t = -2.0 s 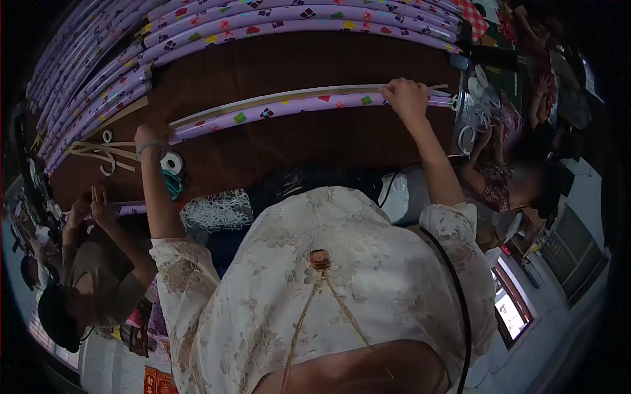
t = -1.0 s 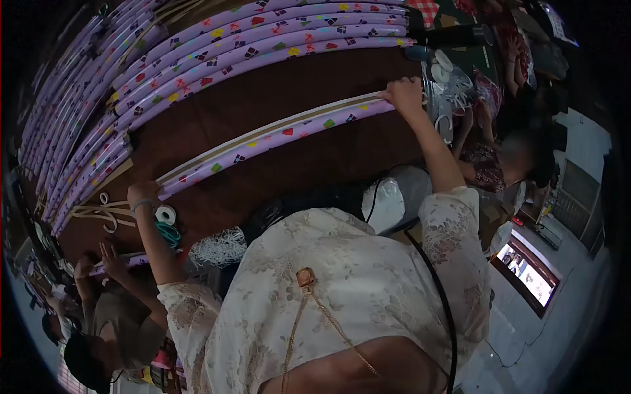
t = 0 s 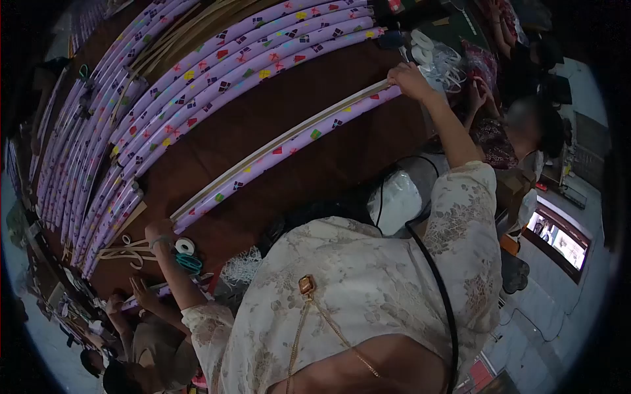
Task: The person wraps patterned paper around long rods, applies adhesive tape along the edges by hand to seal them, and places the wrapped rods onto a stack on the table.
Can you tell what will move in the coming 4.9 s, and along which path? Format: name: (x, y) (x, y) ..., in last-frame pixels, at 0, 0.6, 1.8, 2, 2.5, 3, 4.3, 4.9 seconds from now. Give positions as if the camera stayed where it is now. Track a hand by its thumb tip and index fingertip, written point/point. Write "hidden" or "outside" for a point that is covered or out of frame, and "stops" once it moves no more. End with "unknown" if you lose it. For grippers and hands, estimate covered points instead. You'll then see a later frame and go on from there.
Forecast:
purple patterned paper roll: (279, 154) (276, 152) (283, 150) (273, 151) (250, 167) (252, 166) (297, 137) (291, 138)
long thin tan strip: (275, 145) (273, 143) (279, 142) (269, 143) (244, 160) (245, 159) hidden hidden
left hand: (176, 228)/(175, 223) (174, 229)/(169, 222) (170, 222)/(165, 219) (169, 223)/(161, 214) (171, 219)/(161, 228) (227, 202)/(212, 191) (216, 201)/(209, 191) (215, 199)/(205, 183)
right hand: (391, 80)/(392, 81) (390, 78)/(393, 80) (384, 99)/(382, 92) (341, 129)/(336, 110) (335, 128)/(327, 114) (337, 127)/(328, 112) (346, 120)/(340, 107) (343, 120)/(339, 104)

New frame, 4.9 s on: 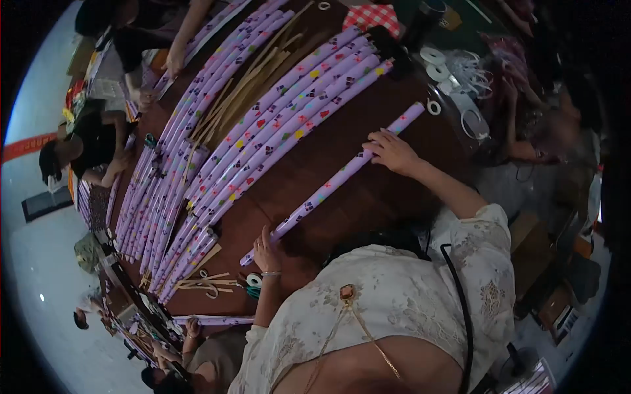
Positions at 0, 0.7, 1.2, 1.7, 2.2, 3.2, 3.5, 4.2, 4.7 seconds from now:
purple patterned paper roll: (332, 184) (312, 186) (299, 179) (309, 170) (317, 164) (294, 184) (294, 187) (275, 203) (280, 197)
left hand: (276, 241)/(266, 228) (270, 232)/(258, 220) (255, 218)/(253, 212) (256, 219)/(253, 212) (256, 220)/(253, 212) (304, 200)/(289, 182) (302, 194)/(274, 188) (235, 243)/(227, 258) (235, 242)/(237, 246)
right hand: (375, 160)/(367, 146) (369, 144)/(355, 137) (350, 142)/(338, 133) (365, 133)/(360, 115) (396, 93)/(428, 76) (323, 165)/(304, 159) (323, 165)/(304, 159) (320, 170)/(305, 160) (279, 196)/(276, 188)

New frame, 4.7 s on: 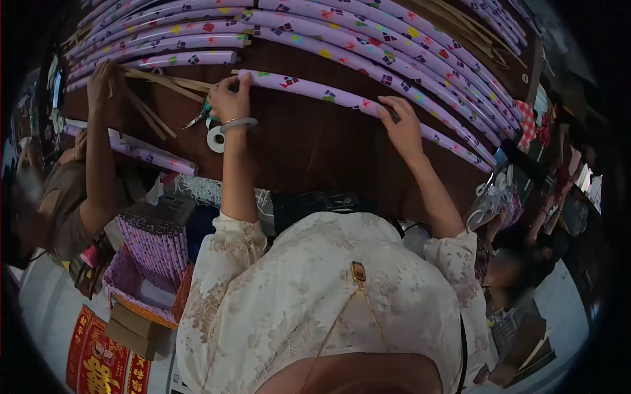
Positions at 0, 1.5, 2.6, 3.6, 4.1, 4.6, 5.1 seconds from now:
purple patterned paper roll: (373, 107) (385, 113) (400, 119) (417, 98) stops
purple patterned paper roll: (389, 80) (389, 80) (389, 80) (400, 78) (397, 79) (397, 76) (410, 80)
left hand: (247, 76)/(237, 80) (238, 72)/(225, 75) (338, 101)/(354, 88) (391, 64)/(414, 53) (395, 64)/(413, 46) (394, 63)/(414, 45) (396, 62)/(414, 35)
right hand: (381, 109)/(383, 99) (433, 144)/(441, 130) (451, 163)/(465, 152) (477, 129)/(484, 120) (449, 113)/(453, 105) (448, 111)/(452, 103) (481, 144)/(487, 139)

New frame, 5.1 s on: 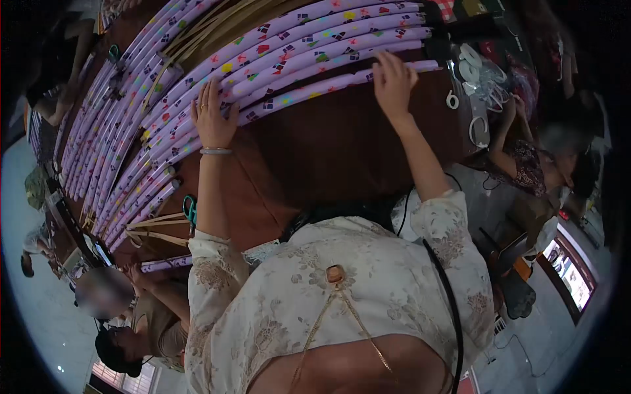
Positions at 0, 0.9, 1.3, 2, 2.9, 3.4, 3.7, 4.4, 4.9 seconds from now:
black waist bag: (335, 212) (341, 222) (326, 221) (308, 232) (369, 221) (442, 191) (391, 129) (348, 172) (328, 223)
left hand: (234, 103)/(215, 80) (328, 260)/(325, 246) (321, 267)/(321, 255) (295, 258)/(299, 253) (212, 267)/(216, 269) (177, 333)/(175, 335) (274, 290)/(269, 278) (245, 218)/(238, 205) (232, 275)/(225, 255)
right hand: (376, 66)/(378, 55) (363, 249)/(358, 239) (345, 257)/(346, 246) (302, 253)/(313, 244) (488, 224)/(479, 238) (595, 235)/(581, 219) unknown

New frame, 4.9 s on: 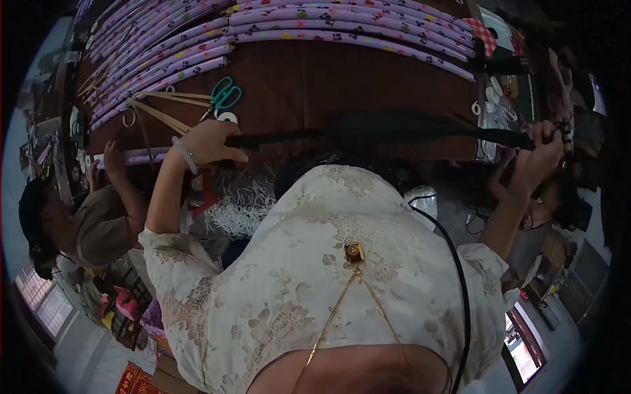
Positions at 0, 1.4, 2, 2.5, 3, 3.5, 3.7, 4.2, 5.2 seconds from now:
black waist bag: (389, 126) (403, 106) (371, 111) (379, 111) (352, 104) (341, 121) (337, 114) stops
curled purple patterned paper sheet: (205, 8) (205, 8) (205, 8) (205, 8) (205, 8) (205, 8) (205, 8) (205, 8) (184, 12)
left hand: (238, 159)/(242, 137) (413, 67)/(407, 70) (361, 69)/(350, 57) (343, 130)/(325, 75) (307, 115)/(325, 109) (290, 147)/(289, 112) (303, 129)/(313, 96) (197, 37)/(199, 27) (170, 19)/(173, 12)
right hand: (556, 129)/(549, 136) (467, 100)/(460, 77) (430, 83)/(443, 63) (421, 111)/(438, 77) (408, 119)/(397, 114) (405, 142)/(414, 108) (372, 127)/(367, 85) outside outside

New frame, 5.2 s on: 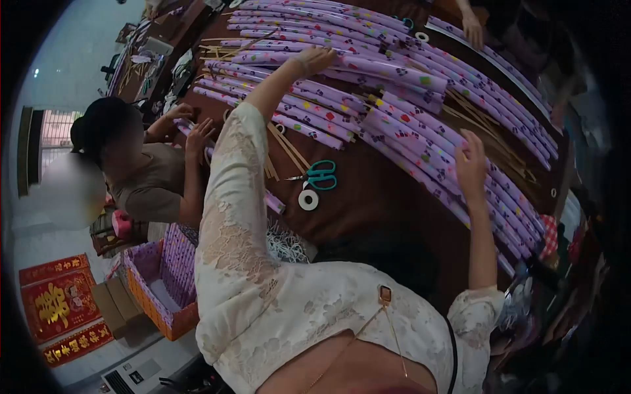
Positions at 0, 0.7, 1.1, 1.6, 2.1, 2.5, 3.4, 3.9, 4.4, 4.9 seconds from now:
curled purple patterned paper sheet: (340, 63) outside (331, 120) (403, 205) (434, 228) (434, 228) (439, 239) (430, 230) (427, 228) (425, 229)
thin white tape roll: (497, 298) (497, 298) (497, 298) (497, 298) (497, 298) (497, 298) (496, 299) (451, 251) (414, 207) (409, 209)
left hand: (325, 62)/(331, 56) outside (329, 135)/(325, 124) (410, 224)/(407, 206) (393, 212)/(403, 202) (384, 198)/(389, 192) (376, 207)/(385, 200) (376, 205)/(385, 199) (383, 214)/(392, 202) (403, 203)/(402, 200)
right hand: (458, 148)/(461, 132) (424, 137)/(431, 118) (431, 222)/(447, 210) (447, 262)/(457, 254) (461, 260)/(468, 251) (461, 261)/(468, 251) (492, 300)/(498, 301) (455, 262)/(454, 256) (420, 212)/(414, 210) (416, 214)/(410, 210)

